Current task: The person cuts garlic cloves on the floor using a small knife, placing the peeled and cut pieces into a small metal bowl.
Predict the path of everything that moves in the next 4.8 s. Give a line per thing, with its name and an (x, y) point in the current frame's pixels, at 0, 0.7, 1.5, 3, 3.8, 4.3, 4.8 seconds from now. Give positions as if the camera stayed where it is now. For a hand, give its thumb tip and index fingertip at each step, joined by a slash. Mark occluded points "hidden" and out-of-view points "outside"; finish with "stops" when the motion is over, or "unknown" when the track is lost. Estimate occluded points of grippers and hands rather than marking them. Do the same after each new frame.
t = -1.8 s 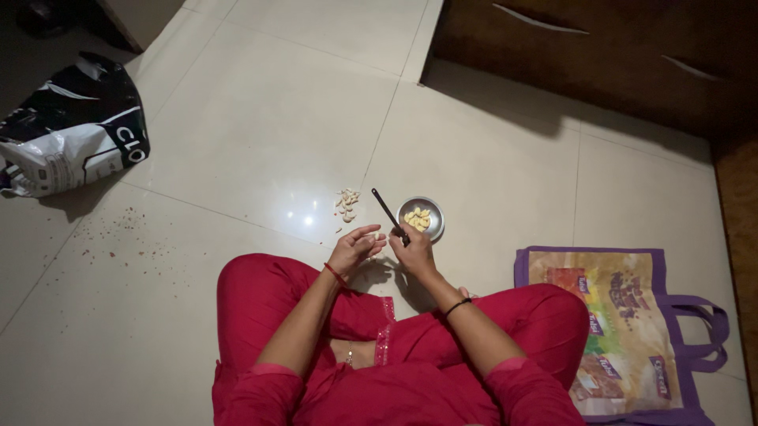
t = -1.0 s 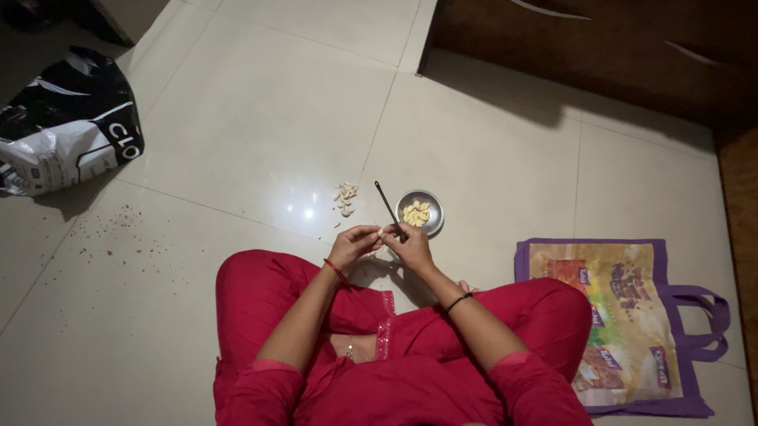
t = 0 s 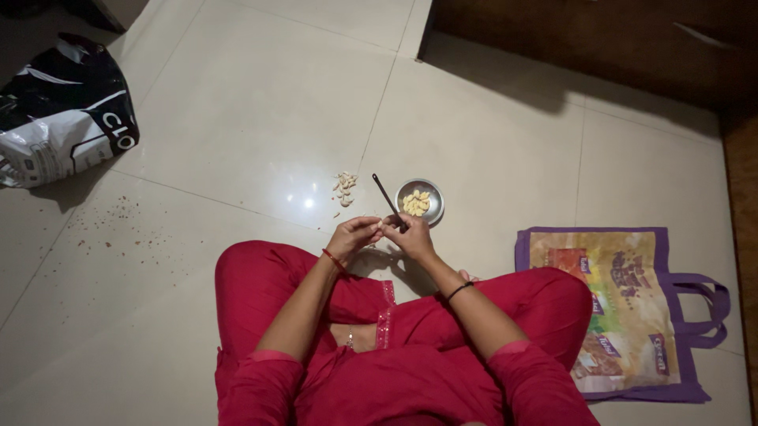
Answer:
small knife with dark blade: (390, 202) (387, 205) (389, 203) (401, 193) (421, 174) (460, 163) (563, 270)
printed tote bag with purple trim: (606, 310) (606, 310) (606, 310) (606, 310) (606, 310) (606, 310) (621, 348)
garlic clove: (380, 224) (379, 222) (376, 222) (399, 212) hidden hidden hidden
garlic clove: hidden hidden hidden hidden (342, 192) (369, 200) (366, 202)
left hand: (373, 227)/(378, 220) (373, 224)/(377, 219) (370, 222)/(376, 218) (367, 216)/(372, 212) (352, 200)/(348, 202) (369, 203)/(371, 200) (365, 205)/(366, 202)
right hand: (384, 227)/(386, 222) (383, 225)/(386, 218) (384, 223)/(386, 219) (398, 216)/(401, 210) (419, 195)/(425, 182) (452, 187)/(463, 177) (568, 281)/(571, 266)

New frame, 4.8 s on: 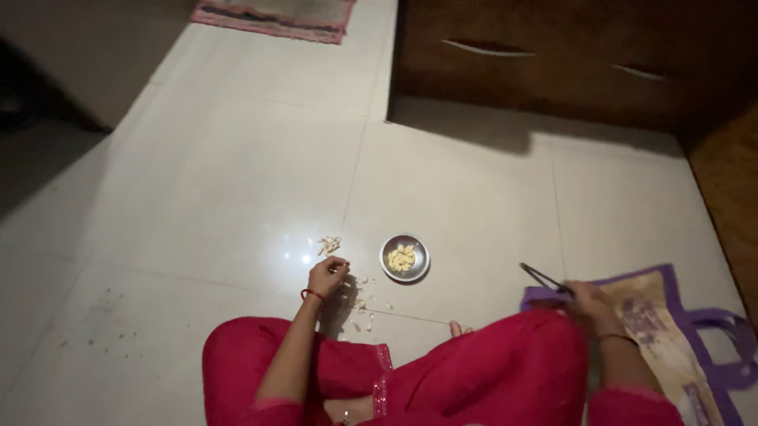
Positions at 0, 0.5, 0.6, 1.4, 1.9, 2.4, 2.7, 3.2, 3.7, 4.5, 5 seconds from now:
small knife with dark blade: (553, 284) (505, 110) (413, 105) (302, 224) (368, 263) (360, 274) (360, 274) (359, 275) (351, 284) (356, 297) (370, 261)
printed tote bag with purple trim: (634, 349) (563, 153) (495, 111) (13, 248) stops
garlic clove: (345, 264) (343, 266) (342, 265) (352, 265) (364, 269) (365, 282) (364, 282) (362, 282) (362, 279) (355, 278) (368, 282)
left hand: (345, 268)/(345, 264) (345, 268)/(345, 264) (347, 266)/(347, 262) (348, 266)/(352, 257) (356, 273)/(362, 267) (359, 281)/(364, 279) (358, 282)/(363, 280) (359, 282)/(363, 278) (352, 280)/(357, 271) (349, 276)/(352, 269) (365, 282)/(367, 277)
right hand: (561, 294)/(559, 277) (540, 123)/(524, 109) (448, 97)/(431, 95) (314, 240)/(308, 224) (379, 278)/(381, 270) (368, 286)/(377, 283) (367, 287)/(379, 283) (366, 286)/(381, 285) (363, 292)/(370, 285) (360, 303)/(374, 295) (372, 282)/(375, 281)

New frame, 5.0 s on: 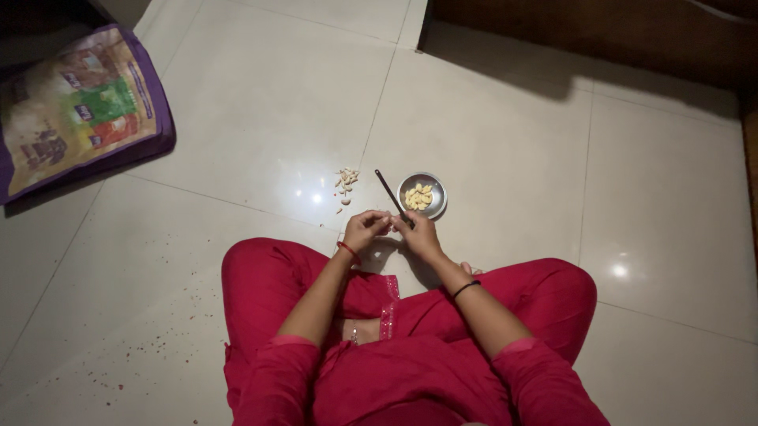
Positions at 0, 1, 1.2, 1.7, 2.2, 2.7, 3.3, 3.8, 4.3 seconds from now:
small knife with dark blade: (396, 200) (397, 201) (400, 196) (389, 208) (413, 251) (403, 195) (402, 196) (399, 202) (389, 213)

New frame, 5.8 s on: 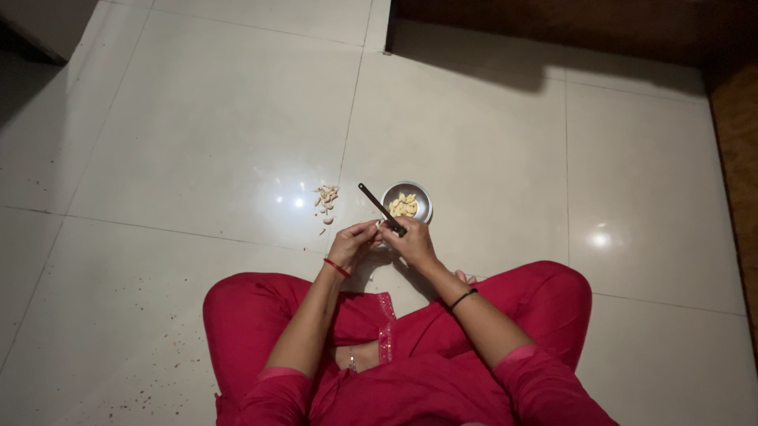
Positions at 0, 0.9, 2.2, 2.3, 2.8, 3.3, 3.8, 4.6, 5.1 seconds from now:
left hand: (372, 228)/(379, 223) (373, 232)/(378, 228) (372, 233)/(374, 229) (371, 233)/(374, 228) (369, 230)/(375, 226) (373, 233)/(373, 225) (373, 234)/(372, 224) (364, 226)/(369, 219) (359, 224)/(363, 217)

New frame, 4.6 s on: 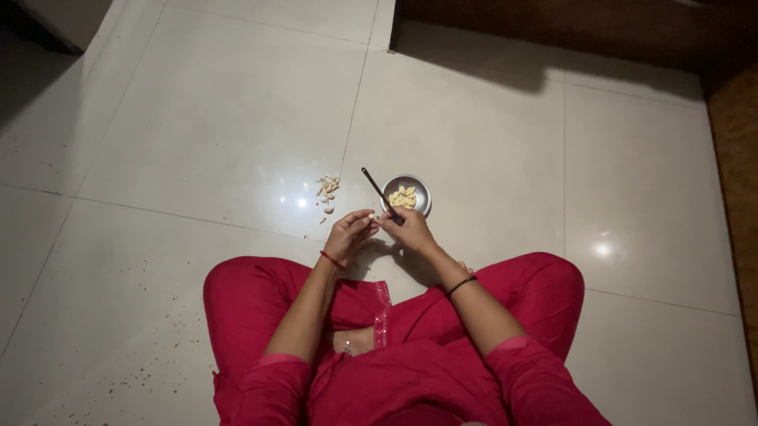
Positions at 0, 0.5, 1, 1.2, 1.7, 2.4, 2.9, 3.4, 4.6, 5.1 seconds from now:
small knife with dark blade: (383, 196) (378, 209) (390, 194) (390, 196) (390, 198) (391, 197) (385, 209) (380, 207) (404, 178) (365, 204)
garlic clove: (373, 217) (371, 219) (370, 216) (374, 217) (375, 218) (375, 217) (366, 213) (371, 224) (411, 204) hidden
garlic clove: (329, 211) (329, 211) (329, 211) (329, 211) (329, 211) (329, 211) (329, 211) (329, 211) (329, 213) (352, 219)
left hand: (366, 219)/(371, 213) (361, 217)/(365, 211) (364, 217)/(366, 211) (368, 220)/(371, 214) (371, 222)/(372, 214) (370, 220)/(374, 213) (360, 215)/(366, 210) (366, 221)/(369, 216) (324, 219)/(323, 219) (347, 217)/(351, 213)
right hand: (384, 222)/(384, 220) (379, 232)/(378, 228) (379, 221)/(379, 218) (379, 220)/(379, 216) (379, 220)/(381, 216) (379, 219)/(381, 217) (380, 223)/(380, 228) (374, 231)/(381, 211) (409, 201)/(412, 190) (370, 222)/(375, 216)

